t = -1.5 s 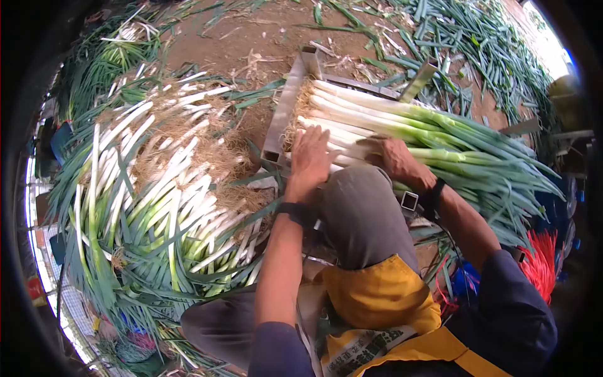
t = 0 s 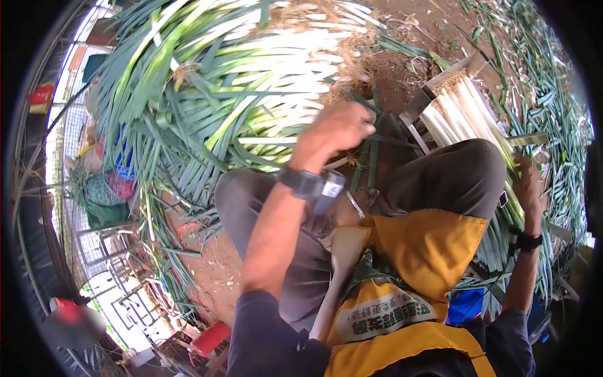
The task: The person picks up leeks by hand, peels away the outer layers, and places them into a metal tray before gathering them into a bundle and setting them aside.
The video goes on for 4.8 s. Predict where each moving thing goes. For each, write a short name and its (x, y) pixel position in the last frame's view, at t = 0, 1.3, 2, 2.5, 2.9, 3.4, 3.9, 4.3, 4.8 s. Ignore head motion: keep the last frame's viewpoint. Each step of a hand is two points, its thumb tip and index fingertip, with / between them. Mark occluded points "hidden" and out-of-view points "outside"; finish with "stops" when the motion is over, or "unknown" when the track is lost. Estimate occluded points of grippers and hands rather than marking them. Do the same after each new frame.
pair of leeks: hidden hidden (262, 130) (253, 128) (302, 85) (388, 97) (398, 114) (409, 93) (386, 76)
left hand: (372, 128)/(366, 122) (291, 132)/(281, 115) (307, 137)/(298, 112) (308, 78)/(290, 69) (297, 69)/(279, 74) (365, 90)/(338, 80) (379, 101)/(368, 99) (387, 140)/(382, 118) (383, 121)/(377, 96)
right hand: (512, 171)/(515, 157) (302, 145)/(300, 128) (299, 100)/(292, 92) (328, 136)/(317, 124) (442, 55)/(419, 34) unknown

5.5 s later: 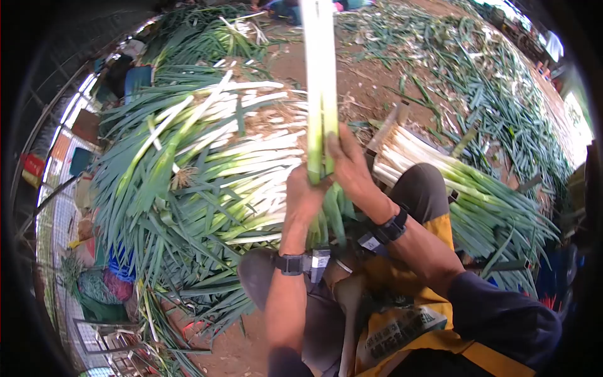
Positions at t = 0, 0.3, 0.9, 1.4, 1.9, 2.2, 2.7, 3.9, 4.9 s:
pair of leeks: (322, 141) (330, 144) (510, 75) (521, 102) (460, 167) (453, 169) (453, 170) (453, 170) (462, 174)
left hand: (330, 179)/(326, 173) (340, 182)/(335, 178) (364, 191)/(342, 143) (362, 191)/(351, 147) (367, 197)/(358, 168) (394, 184)/(391, 166) (417, 156)/(416, 147) (425, 150)/(426, 137) (385, 113)/(385, 113)
right hand: (330, 135)/(324, 129) (315, 150)/(345, 119) unknown

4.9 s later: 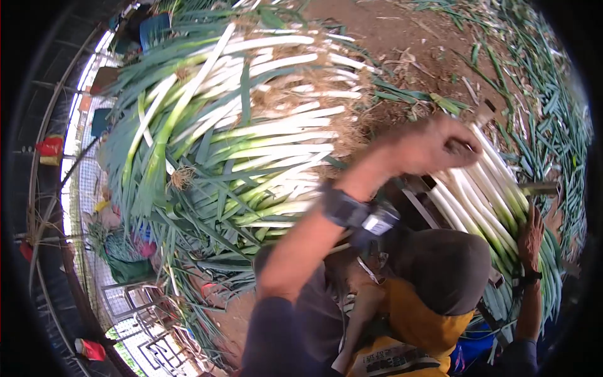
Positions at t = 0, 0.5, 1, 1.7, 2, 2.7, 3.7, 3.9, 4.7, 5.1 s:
left hand: (474, 165)/(471, 151) (220, 183)/(234, 181) (130, 273)/(153, 273) (152, 50)/(173, 64) outside outside unknown
right hand: (525, 223)/(533, 202) (523, 219)/(536, 201) outside (532, 229)/(526, 235) unknown

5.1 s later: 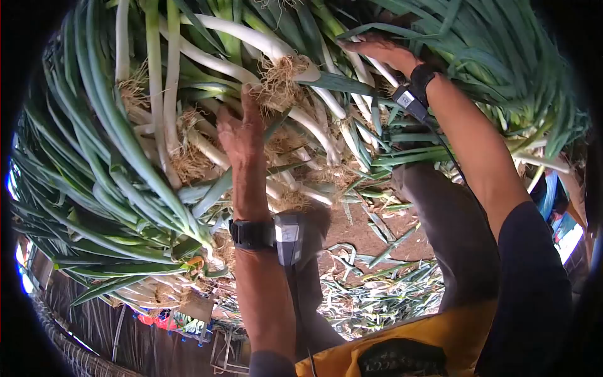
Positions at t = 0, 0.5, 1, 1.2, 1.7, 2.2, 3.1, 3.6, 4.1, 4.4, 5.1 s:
bunch of leeks with roots: (287, 52) (278, 52) (274, 53) (274, 60) (272, 64) (210, 136) hidden hidden hidden hidden hidden
left hand: (247, 86)/(236, 100) (259, 91)/(254, 96) (283, 101)/(273, 92) (299, 101)/(280, 93) (297, 109)/(286, 103) (264, 206)/(286, 183) outside unknown
right hand: (339, 45)/(352, 38) (334, 68)/(336, 62) (341, 72)/(343, 80) (338, 73)/(334, 77) (346, 121)/(331, 104) (332, 222)/(334, 205) outside outside unknown

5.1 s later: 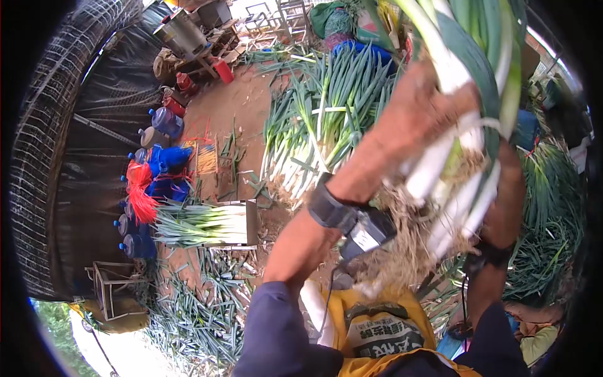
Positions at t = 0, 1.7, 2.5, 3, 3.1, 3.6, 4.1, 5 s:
bunch of leeks with roots: (466, 75) (362, 120) (336, 125) (331, 130) (326, 128) (342, 128) stops
slender leek: hidden hidden (340, 110) (339, 110) (336, 109) (340, 113) (335, 108) (296, 85)
left hand: (476, 94)/(474, 92) (209, 271)/(204, 273) (196, 246)/(200, 252) (194, 246)/(197, 252) (193, 244)/(195, 250) (203, 235)/(206, 242) (198, 191)/(202, 197) (168, 160)/(169, 165)
right hand: (493, 131)/(469, 119) (363, 155)/(383, 150) (303, 155)/(311, 156) (305, 156)/(314, 158) (302, 155)/(311, 157) (322, 153)/(325, 154) (322, 147)/(324, 150) (283, 108)/(283, 112)

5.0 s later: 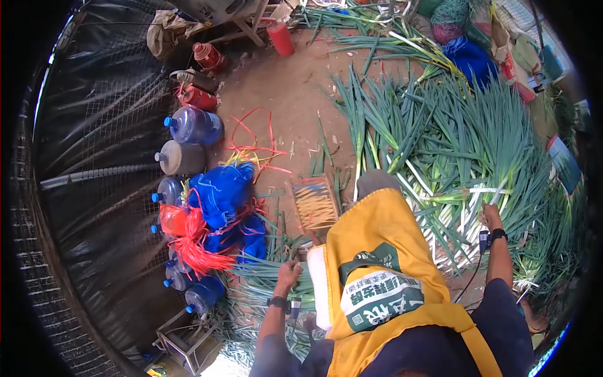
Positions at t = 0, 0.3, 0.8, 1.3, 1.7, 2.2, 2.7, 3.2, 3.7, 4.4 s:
slender leek: (504, 179) (502, 172) (498, 150) (498, 93) (454, 88) (439, 129) (458, 136) (434, 131) (431, 151) (430, 152)
left hand: (299, 264)/(299, 266) (303, 253)/(305, 256) (287, 199)/(287, 205) (291, 113)/(292, 120) (341, 78)/(338, 86) (401, 106)/(404, 116) (451, 131)/(446, 135) (439, 130)/(429, 133) (433, 152)/(426, 157) (431, 157)/(425, 162)
right hand: (482, 201)/(484, 208) (478, 193)/(479, 200) (471, 159)/(472, 163) (470, 99)/(479, 105) (433, 119)/(448, 119) (416, 154)/(423, 151) (424, 195)/(432, 194) (359, 212)/(361, 210) (365, 189)/(375, 184) (372, 190)/(377, 184)

